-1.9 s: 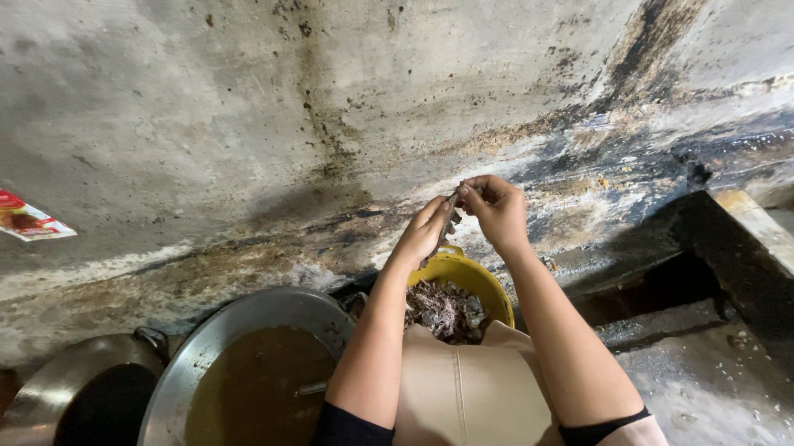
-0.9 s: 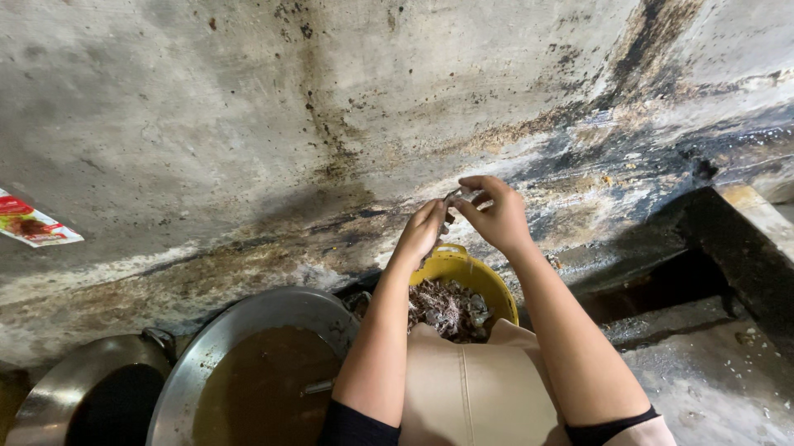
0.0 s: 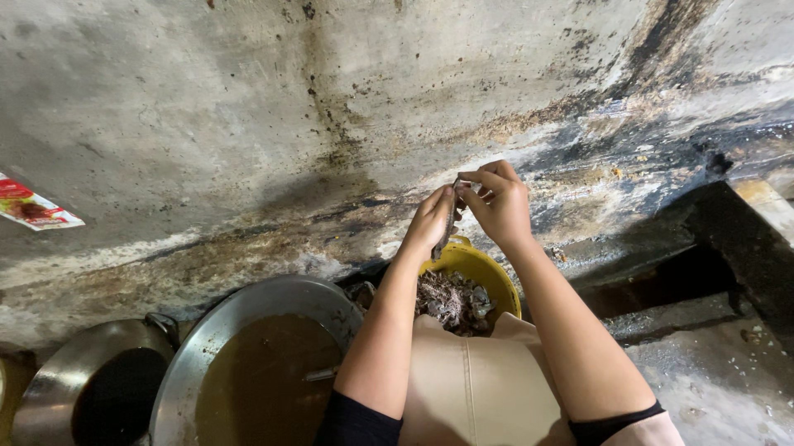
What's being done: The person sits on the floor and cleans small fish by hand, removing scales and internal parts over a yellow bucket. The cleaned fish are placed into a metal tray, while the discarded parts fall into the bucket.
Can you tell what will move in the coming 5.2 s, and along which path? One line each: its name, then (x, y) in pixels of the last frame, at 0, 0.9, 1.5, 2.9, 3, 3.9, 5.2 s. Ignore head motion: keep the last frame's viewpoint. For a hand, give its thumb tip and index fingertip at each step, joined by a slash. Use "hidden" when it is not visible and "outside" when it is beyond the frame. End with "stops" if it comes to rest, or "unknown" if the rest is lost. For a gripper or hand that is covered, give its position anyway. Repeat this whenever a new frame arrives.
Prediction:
small fish: (448, 219) (446, 225) (447, 225) (455, 213) (455, 214) (458, 218) (448, 198)
right hand: (462, 190)/(463, 174) (462, 196)/(470, 188) (463, 200)/(472, 194) (476, 186)/(479, 184) (476, 187)/(479, 184) (479, 183)/(482, 168) (463, 202)/(466, 197)

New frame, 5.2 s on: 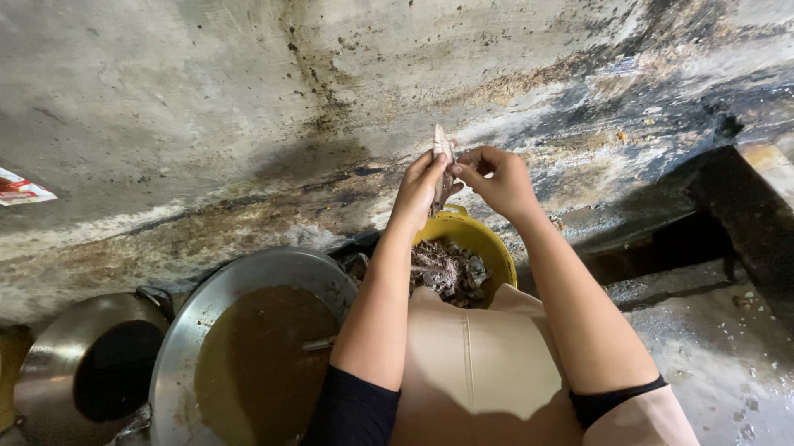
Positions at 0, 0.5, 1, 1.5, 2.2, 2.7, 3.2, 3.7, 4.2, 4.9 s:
small fish: (443, 168) (449, 170) (456, 170) (445, 161) (445, 159) (440, 157) (416, 156) (427, 155) stops
left hand: (444, 159)/(453, 155) (451, 160)/(462, 154) (458, 164)/(467, 160) (445, 151)/(454, 145) (441, 147)/(449, 134) (431, 142)/(439, 127) (402, 143)/(412, 124) (415, 141)/(422, 124) (424, 143)/(426, 125) (425, 143)/(428, 122)
right hand: (459, 172)/(462, 167) (460, 168)/(461, 167) (473, 155)/(471, 160) (475, 154)/(472, 157) (469, 158)/(468, 162) (457, 173)/(459, 169) (466, 188)/(465, 183) (451, 178)/(452, 176) stops

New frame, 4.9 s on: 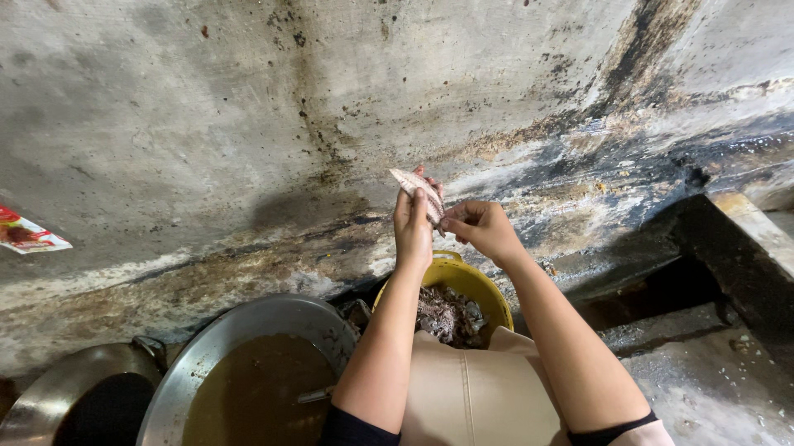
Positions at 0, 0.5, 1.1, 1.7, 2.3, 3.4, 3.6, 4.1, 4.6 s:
left hand: (419, 190)/(422, 172) (448, 202)/(447, 187) (440, 200)/(440, 185) (445, 201)/(444, 189) (441, 199)/(440, 191) (436, 197)/(435, 188) (435, 196)/(434, 187) (436, 196)/(437, 196) (443, 200)/(443, 193)
right hand: (446, 225)/(446, 221) (467, 213)/(463, 209) (456, 215)/(459, 216) (462, 215)/(462, 213) (457, 215)/(460, 209) (468, 205)/(467, 204) (457, 213)/(459, 209) (466, 206)/(460, 203) (463, 210)/(464, 206)

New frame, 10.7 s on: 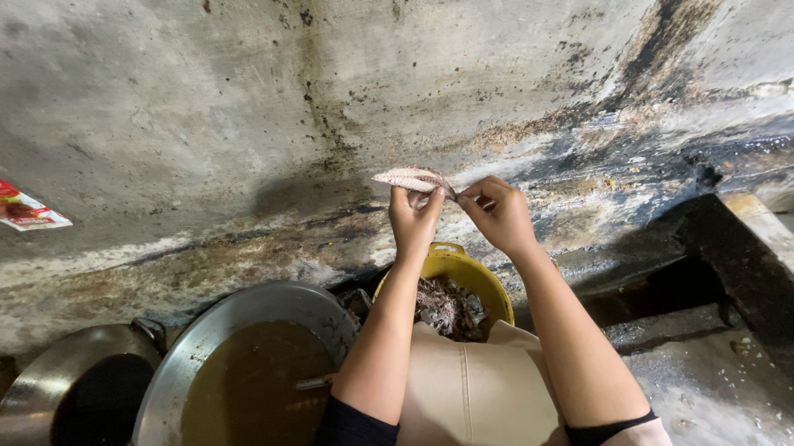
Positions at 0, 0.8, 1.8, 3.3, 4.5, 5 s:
left hand: (441, 191)/(423, 176) (448, 194)/(428, 168) (450, 194)/(436, 179) (451, 196)/(436, 174) (454, 196)/(442, 183) (445, 195)/(431, 179)

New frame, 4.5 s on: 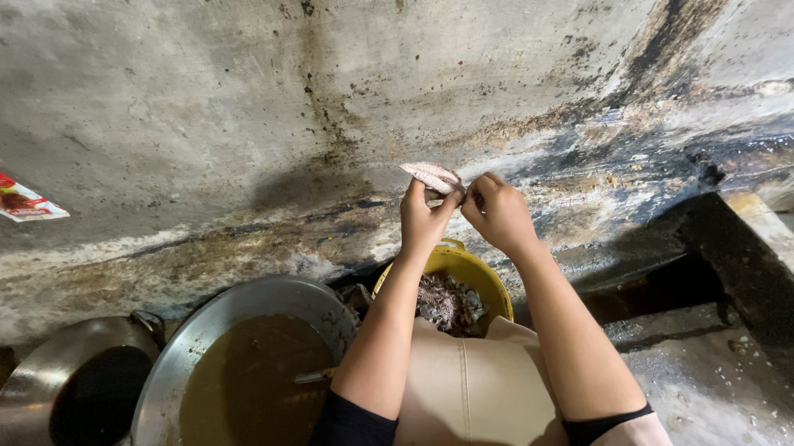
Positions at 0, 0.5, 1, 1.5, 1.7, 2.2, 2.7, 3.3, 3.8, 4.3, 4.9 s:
small fish: (434, 178) (427, 178) (450, 190) (451, 192) (452, 193) (456, 198) (455, 197) (438, 182) (449, 185) (438, 181) (439, 182)
left hand: (457, 193)/(444, 179) (447, 191)/(434, 175) (465, 206)/(457, 175) (464, 213)/(459, 192) (465, 211)/(464, 195) (467, 215)/(464, 196) (463, 216)/(465, 194) (443, 189)/(444, 185) (454, 195)/(453, 182) (441, 187)/(442, 179) (444, 187)/(443, 183)
right hand: (469, 199)/(477, 197) (478, 200)/(474, 195) (473, 193)/(471, 190) (474, 190)/(471, 190) (471, 195)/(467, 193) (476, 194)/(480, 191) (497, 187)/(498, 186) (472, 213)/(475, 207) (469, 197)/(472, 190) (475, 197)/(471, 193) (474, 195)/(476, 200)

